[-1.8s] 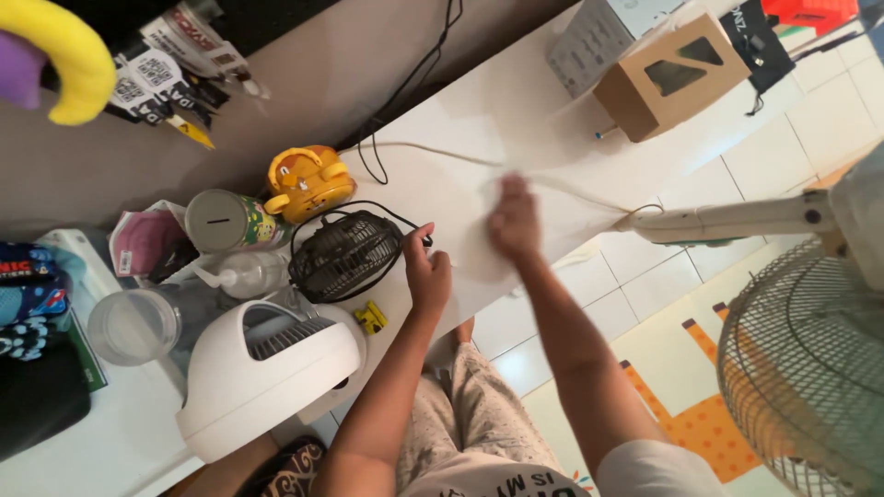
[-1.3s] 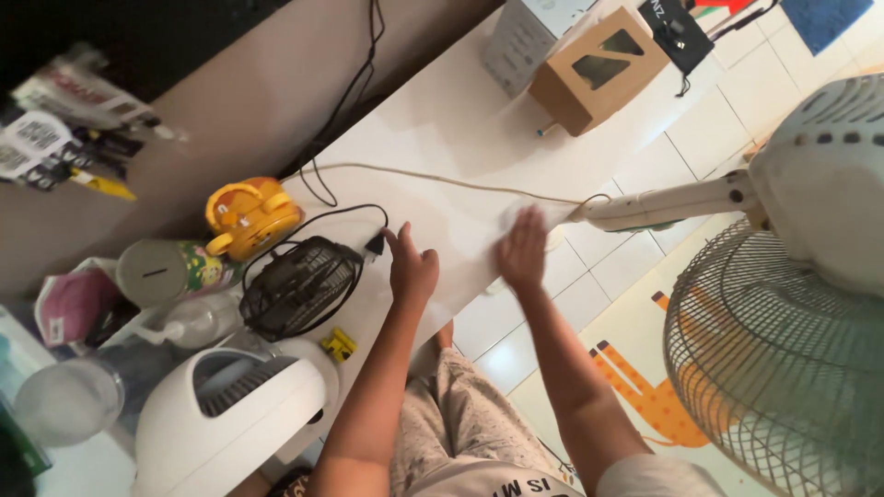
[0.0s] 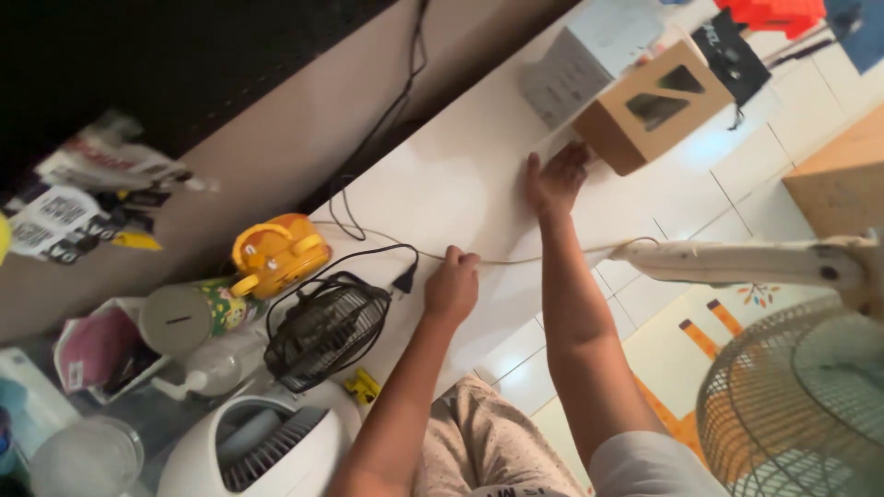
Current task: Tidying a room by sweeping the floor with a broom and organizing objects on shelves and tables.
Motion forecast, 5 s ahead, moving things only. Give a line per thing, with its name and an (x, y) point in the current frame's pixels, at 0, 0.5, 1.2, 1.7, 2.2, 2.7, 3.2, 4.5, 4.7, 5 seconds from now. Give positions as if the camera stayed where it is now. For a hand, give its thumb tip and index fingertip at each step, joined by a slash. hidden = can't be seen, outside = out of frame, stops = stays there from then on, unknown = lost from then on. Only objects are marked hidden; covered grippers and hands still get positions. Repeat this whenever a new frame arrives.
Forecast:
white wiping tissue: (569, 144) hidden hidden (539, 181) (568, 258) (533, 268) (496, 278) (489, 291) (465, 248) hidden
small crumpled white tissue: hidden hidden hidden hidden hidden hidden hidden (410, 399) (404, 410) (410, 432)
beige power cord: (472, 261) (468, 272) (453, 275) (455, 272) (462, 255) (461, 255) (480, 225) stops
left hand: (475, 270)/(476, 260) (467, 281)/(453, 271) (457, 307)/(436, 274) (451, 297)/(445, 279) (447, 272)/(447, 258) (446, 271)/(448, 259) (448, 294)/(441, 267) (415, 397)/(412, 383) (410, 411)/(407, 397) (417, 433)/(414, 419)
right hand: (532, 156)/(576, 143) (459, 149)/(475, 117) (393, 221)/(375, 204) (530, 210)/(536, 180) (546, 272)/(574, 250) (460, 318)/(448, 292) (483, 321)/(496, 286) (470, 321)/(484, 288) (447, 282)/(456, 248) (448, 322)/(418, 307)

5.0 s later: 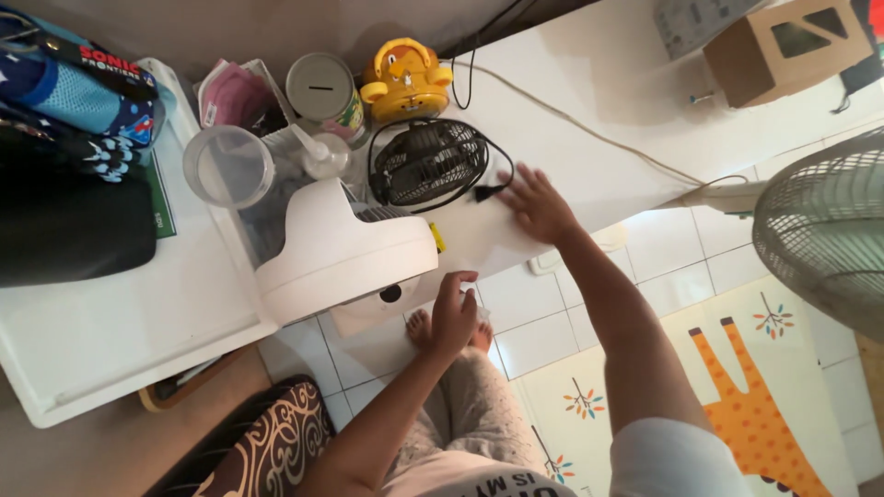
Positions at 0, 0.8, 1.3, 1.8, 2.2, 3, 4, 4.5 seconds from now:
white wiping tissue: hidden hidden (454, 241) (577, 206) (555, 238) (494, 328) outside outside
small crumpled white tissue: (466, 289) (464, 326) (456, 347) (465, 345) (474, 362) (447, 331) outside outside
left hand: (472, 292)/(473, 277) (469, 327)/(469, 311) (459, 344)/(459, 331) (469, 343)/(470, 332) (469, 355)/(471, 345) (453, 341)/(449, 314) outside outside
right hand: (518, 212)/(495, 189) (488, 254)/(479, 215) (466, 275)/(450, 253) (579, 202)/(585, 198) (512, 248)/(514, 219) (501, 327)/(506, 328) outside outside

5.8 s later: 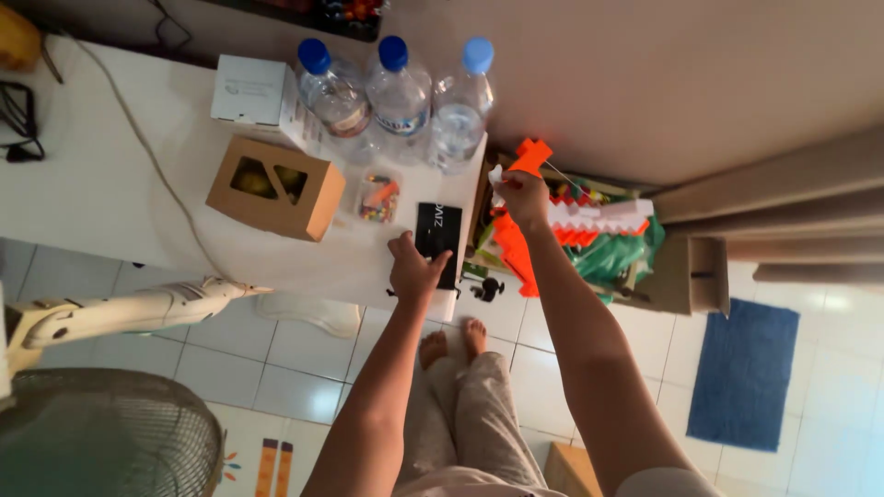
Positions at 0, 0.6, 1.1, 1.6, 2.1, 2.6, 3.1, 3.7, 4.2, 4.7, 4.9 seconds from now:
white wiping tissue: (496, 181) (472, 188) (473, 209) (474, 230) (464, 215) hidden hidden hidden (384, 291) (393, 288) hidden
small crumpled white tissue: hidden hidden hidden hidden hidden (347, 316) hidden hidden (362, 320) (369, 338) (356, 336)
black drawstring pouch: (438, 242) (427, 257) (430, 281) (444, 248) (447, 214) (443, 227) stops
left hand: (447, 251)/(409, 233) (436, 266)/(400, 250) (434, 284)/(403, 277) (446, 257)/(419, 250) (443, 234)/(414, 224) (360, 312)/(342, 307) (331, 328)/(314, 322) (315, 313)/(300, 307) (369, 311)/(359, 304) (376, 329)/(364, 321) (366, 329)/(355, 321)
right hand: (496, 185)/(504, 176) (473, 199)/(468, 192) (422, 185)/(417, 178) (484, 233)/(473, 230) (472, 223)/(469, 211) (379, 258)/(369, 238) (330, 287)/(319, 252) (311, 306)/(289, 288) (390, 334)/(379, 298) (392, 331)/(388, 291) (412, 318)/(394, 303)

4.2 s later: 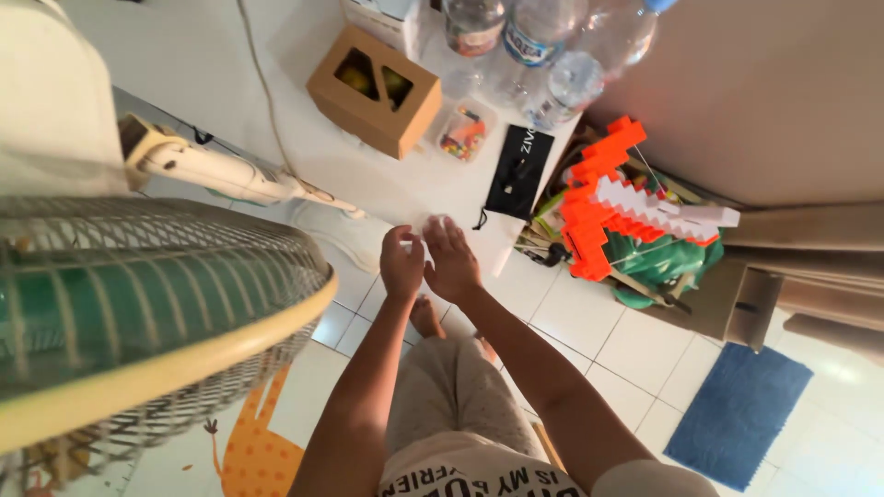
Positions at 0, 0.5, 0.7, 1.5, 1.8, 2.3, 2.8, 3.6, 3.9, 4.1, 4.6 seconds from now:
small crumpled white tissue: (407, 244) (411, 263) (399, 257) (387, 262) (382, 260) (340, 264) (309, 285) (374, 274) (406, 290) (409, 294) (385, 286)
left hand: (417, 237)/(409, 228) (419, 256)/(410, 246) (410, 253)/(401, 243) (396, 256)/(388, 244) (392, 255)/(383, 244) (350, 259)/(342, 251) (319, 278)/(310, 267) (384, 268)/(375, 255) (416, 285)/(409, 272) (419, 290)/(411, 278) (397, 282)/(388, 268)
right hand: (430, 265)/(429, 228) (433, 263)/(440, 223) (453, 258)/(439, 238) (467, 265)/(447, 261) (461, 249)/(459, 247) (363, 198)/(367, 199) (269, 166)/(241, 151) (426, 238)/(398, 234) (461, 269)/(438, 258) (474, 277)/(457, 260) (434, 237)/(437, 234)

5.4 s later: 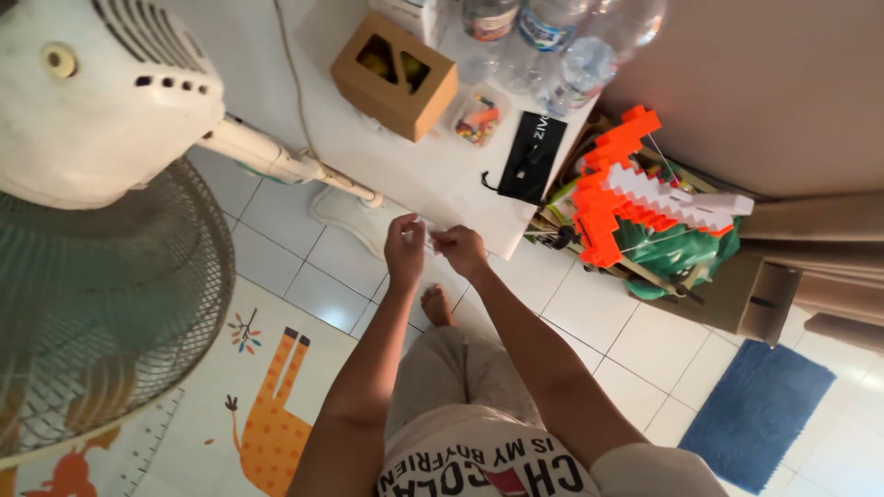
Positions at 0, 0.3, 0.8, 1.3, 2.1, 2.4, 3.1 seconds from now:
white wiping tissue: (431, 237) (558, 221) (728, 297) (730, 240) hidden hidden hidden
small crumpled white tissue: (413, 231) (547, 219) hidden hidden hidden hidden hidden
left hand: (422, 225)/(416, 216) (546, 226)/(550, 202) (719, 310)/(699, 287) (680, 293)/(663, 280) (318, 432)/(321, 393) outside outside
right hand: (441, 244)/(434, 236) (553, 246)/(553, 227) (729, 294)/(730, 288) (737, 228)/(729, 225) (369, 342)/(366, 345) outside outside

